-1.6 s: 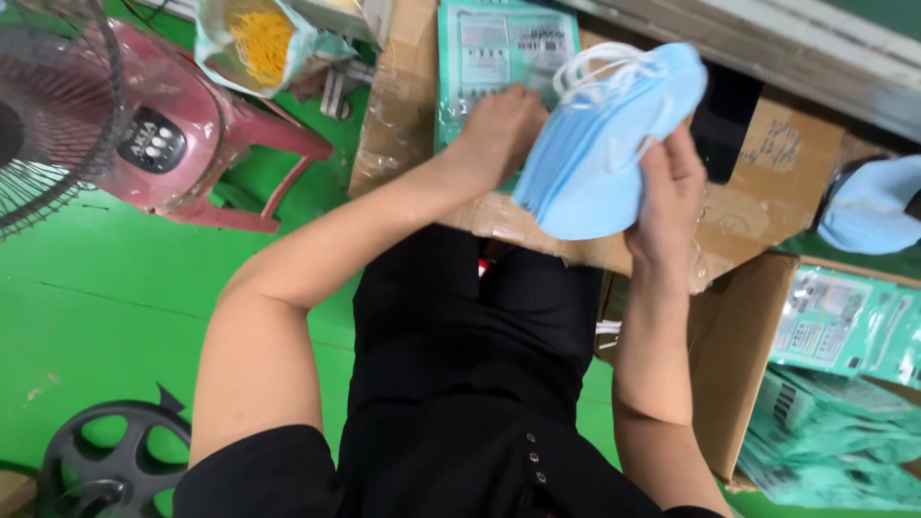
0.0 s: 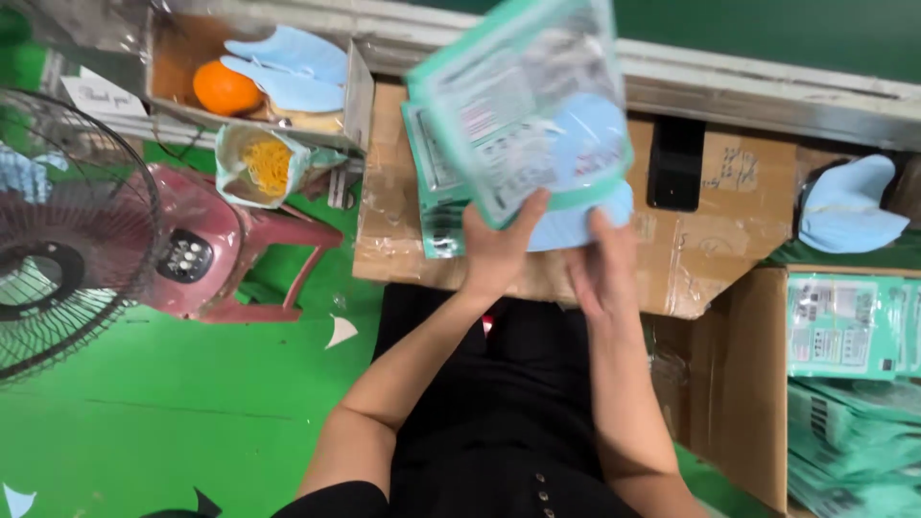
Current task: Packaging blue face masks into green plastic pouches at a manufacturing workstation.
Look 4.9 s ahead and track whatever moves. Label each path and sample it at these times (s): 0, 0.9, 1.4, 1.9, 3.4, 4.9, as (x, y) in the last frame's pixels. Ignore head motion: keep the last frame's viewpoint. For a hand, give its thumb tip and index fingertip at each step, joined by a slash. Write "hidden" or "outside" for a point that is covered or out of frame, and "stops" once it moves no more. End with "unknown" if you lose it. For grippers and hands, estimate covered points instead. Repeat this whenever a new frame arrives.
stack of blue face masks: (583, 173) (604, 235) (585, 303) (516, 340) hidden hidden
green plastic pouch: (522, 112) (618, 234) (589, 282) (517, 328) hidden hidden
left hand: (547, 197)/(542, 183) (539, 239)/(542, 223) (556, 286)/(550, 252) (512, 311)/(501, 294) (423, 136)/(404, 119) (427, 155)/(420, 139)
right hand: (589, 210)/(588, 180) (687, 227)/(716, 199) (684, 254)/(691, 246) (555, 290)/(559, 269) (579, 153)/(581, 122) (610, 115)/(553, 111)

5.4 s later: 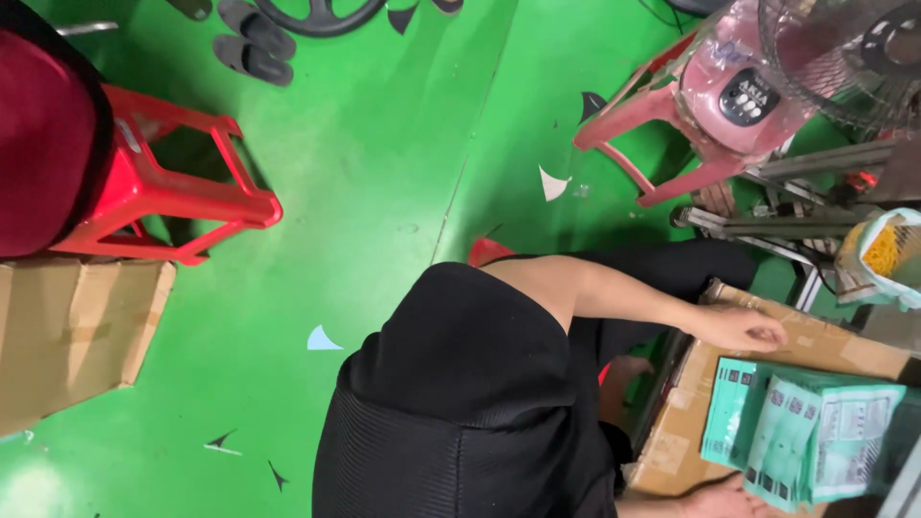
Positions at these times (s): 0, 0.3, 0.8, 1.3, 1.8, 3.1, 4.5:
green plastic pouch: (856, 439) (856, 439) (856, 439) (856, 439) (856, 439) (873, 503) outside
left hand: (778, 350)/(788, 344) (789, 382)/(802, 379) outside outside outside outside outside
right hand: outside/(771, 486) outside outside outside outside outside outside

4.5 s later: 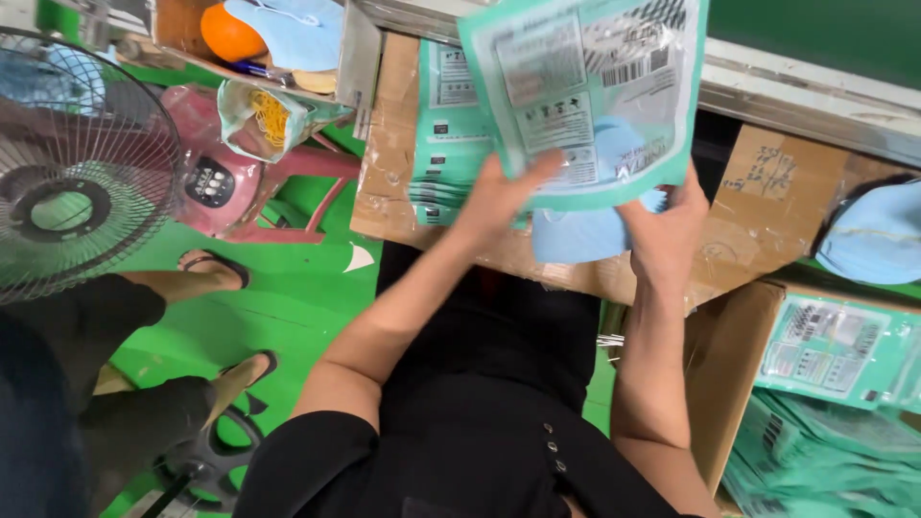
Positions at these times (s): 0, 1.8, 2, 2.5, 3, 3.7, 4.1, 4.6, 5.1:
stack of blue face masks: (597, 199) (441, 345) (508, 293) (558, 270) hidden hidden hidden hidden hidden
green plastic pouch: (590, 98) (509, 283) (551, 257) (575, 260) outside hidden hidden hidden hidden
left hand: (564, 170)/(558, 136) (454, 272)/(455, 248) (467, 254)/(460, 249) (553, 265)/(546, 247) (456, 123)/(443, 90) (462, 100)/(461, 77) (474, 100)/(469, 79) (461, 82)/(462, 62) (649, 300)/(734, 280)

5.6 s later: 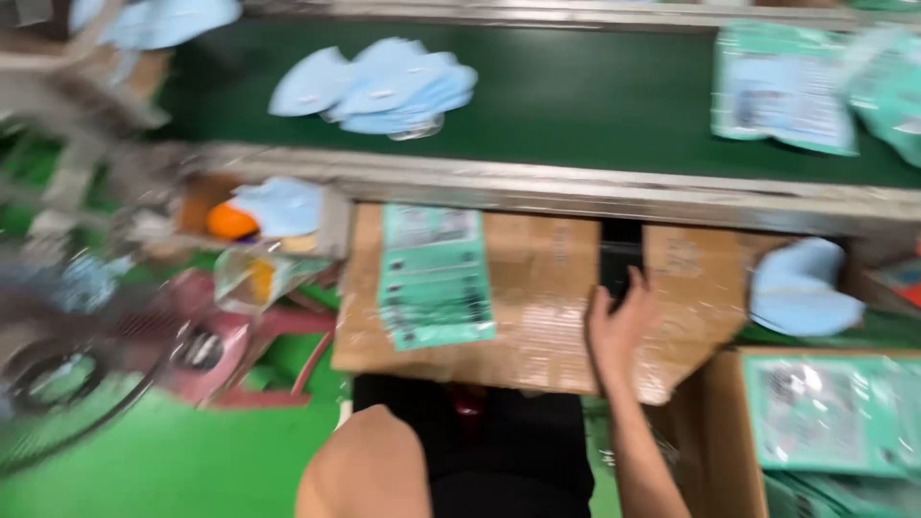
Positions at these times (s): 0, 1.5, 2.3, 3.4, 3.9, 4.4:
stack of blue face masks: (381, 86) (626, 296) (612, 348) (587, 342) (586, 343) (612, 315)
left hand: (549, 442)/(560, 431) (559, 281)/(578, 256) (598, 387)/(578, 297) (581, 376)/(571, 302) (581, 374)/(574, 306) (516, 321)/(514, 293)
right hand: (601, 288)/(635, 267) (620, 325)/(692, 278) (595, 364)/(667, 311) (580, 364)/(645, 304) (574, 365)/(636, 306) (640, 317)/(644, 297)

